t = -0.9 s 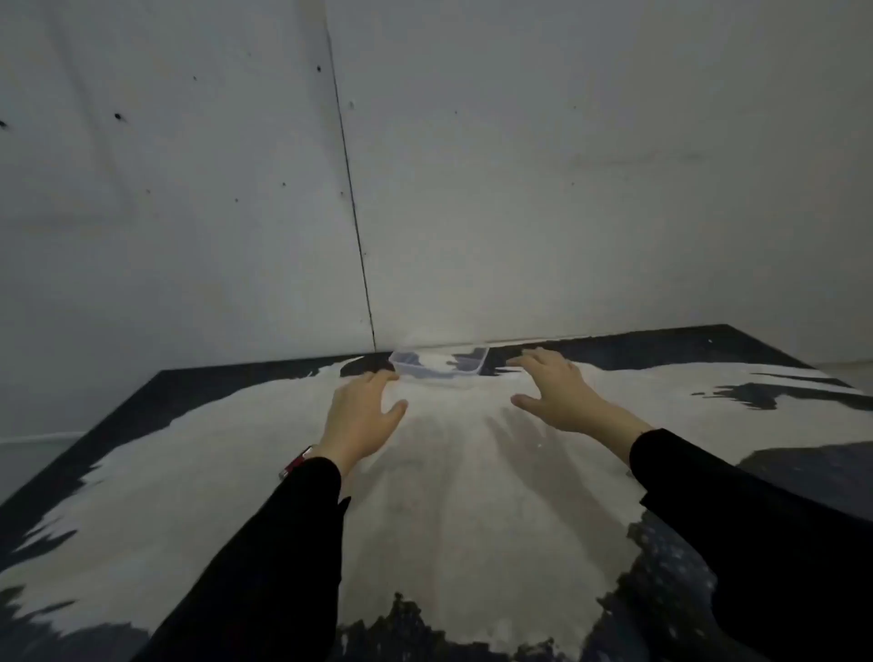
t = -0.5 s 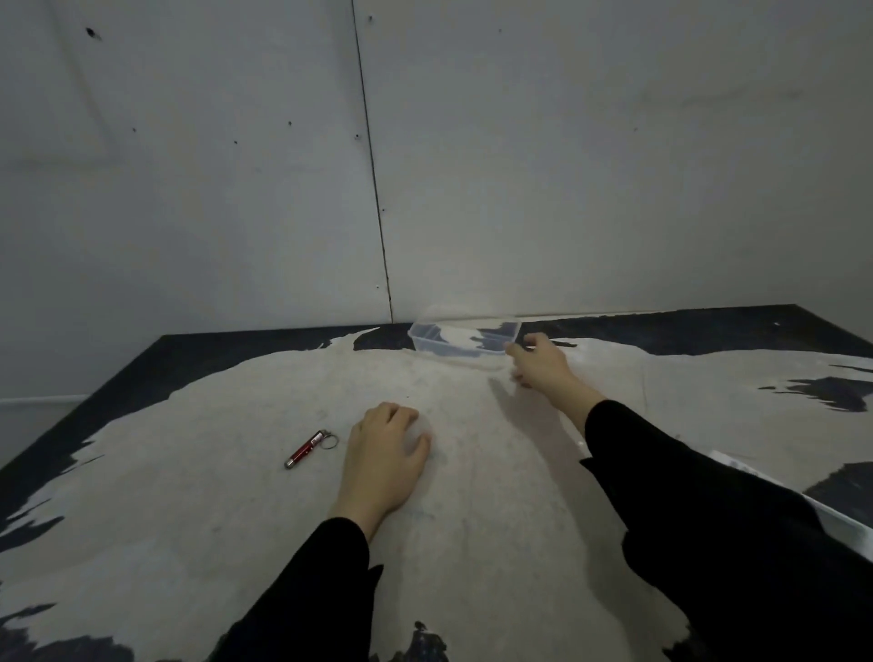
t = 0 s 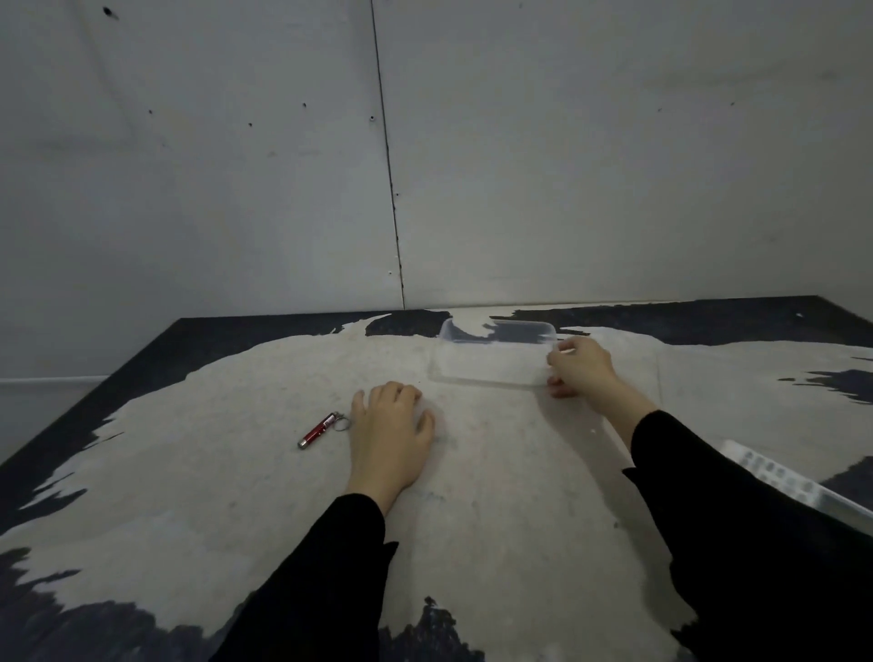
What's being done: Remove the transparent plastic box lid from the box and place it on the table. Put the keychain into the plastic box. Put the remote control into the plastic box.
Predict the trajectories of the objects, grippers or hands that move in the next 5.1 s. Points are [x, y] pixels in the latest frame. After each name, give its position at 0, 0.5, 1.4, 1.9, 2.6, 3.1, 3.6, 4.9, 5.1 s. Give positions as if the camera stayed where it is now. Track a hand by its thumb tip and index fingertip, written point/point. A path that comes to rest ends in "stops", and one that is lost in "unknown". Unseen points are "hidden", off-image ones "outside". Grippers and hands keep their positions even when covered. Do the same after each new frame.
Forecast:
transparent plastic box: [495, 355] [514, 435] [510, 442] stops
red keychain: [321, 430] [376, 422] [514, 402] [490, 413] [488, 416] stops
white remote control: [798, 490] [798, 490] [798, 490] [798, 490] [793, 508] [654, 398] [523, 409] [505, 425] [499, 428]
left hand: [425, 409]/[418, 398] [333, 421]/[338, 409] [511, 396]/[522, 383] [479, 404]/[489, 400] [578, 409]/[576, 409] [653, 452]/[634, 401] [495, 443]/[489, 402] [470, 450]/[454, 449] [480, 447]/[452, 442]
right hand: [550, 355]/[552, 353] [597, 422]/[590, 391] [522, 418]/[519, 393] [527, 401]/[521, 403] [702, 452]/[714, 425] [654, 337]/[666, 348] [553, 391]/[554, 374] [510, 386]/[502, 397] [511, 381]/[512, 399]

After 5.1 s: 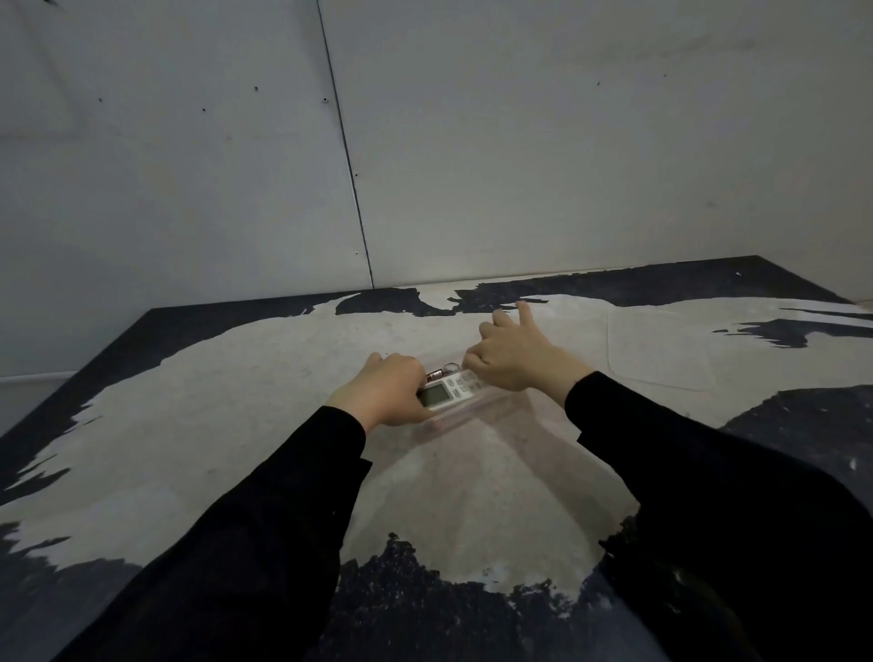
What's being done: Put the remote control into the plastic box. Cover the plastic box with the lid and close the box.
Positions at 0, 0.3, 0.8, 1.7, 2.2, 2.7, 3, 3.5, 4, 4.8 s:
transparent plastic box: [457, 392] [457, 392] [457, 392] [457, 392] [457, 392] [457, 392] [457, 392] [457, 392] [457, 392] [476, 380]
transparent plastic lid: [659, 348] [659, 348] [659, 348] [497, 315] [451, 362] [449, 377] [454, 376] [454, 373] [455, 374] [472, 364]
left hand: [440, 405]/[415, 403] [441, 402]/[421, 384] [433, 401]/[424, 372] [427, 353]/[401, 308] [411, 371]/[372, 343] [408, 379]/[383, 355] [416, 376]/[414, 348] [459, 375]/[423, 341] [439, 368]/[423, 343] [425, 370]/[417, 356]
right hand: [467, 345]/[471, 362] [463, 350]/[465, 358] [465, 355]/[472, 366] [589, 291]/[578, 299] [509, 352]/[508, 316] [500, 360]/[497, 339] [493, 365]/[494, 341] [470, 369]/[460, 332] [465, 345]/[455, 333] [511, 382]/[510, 363]

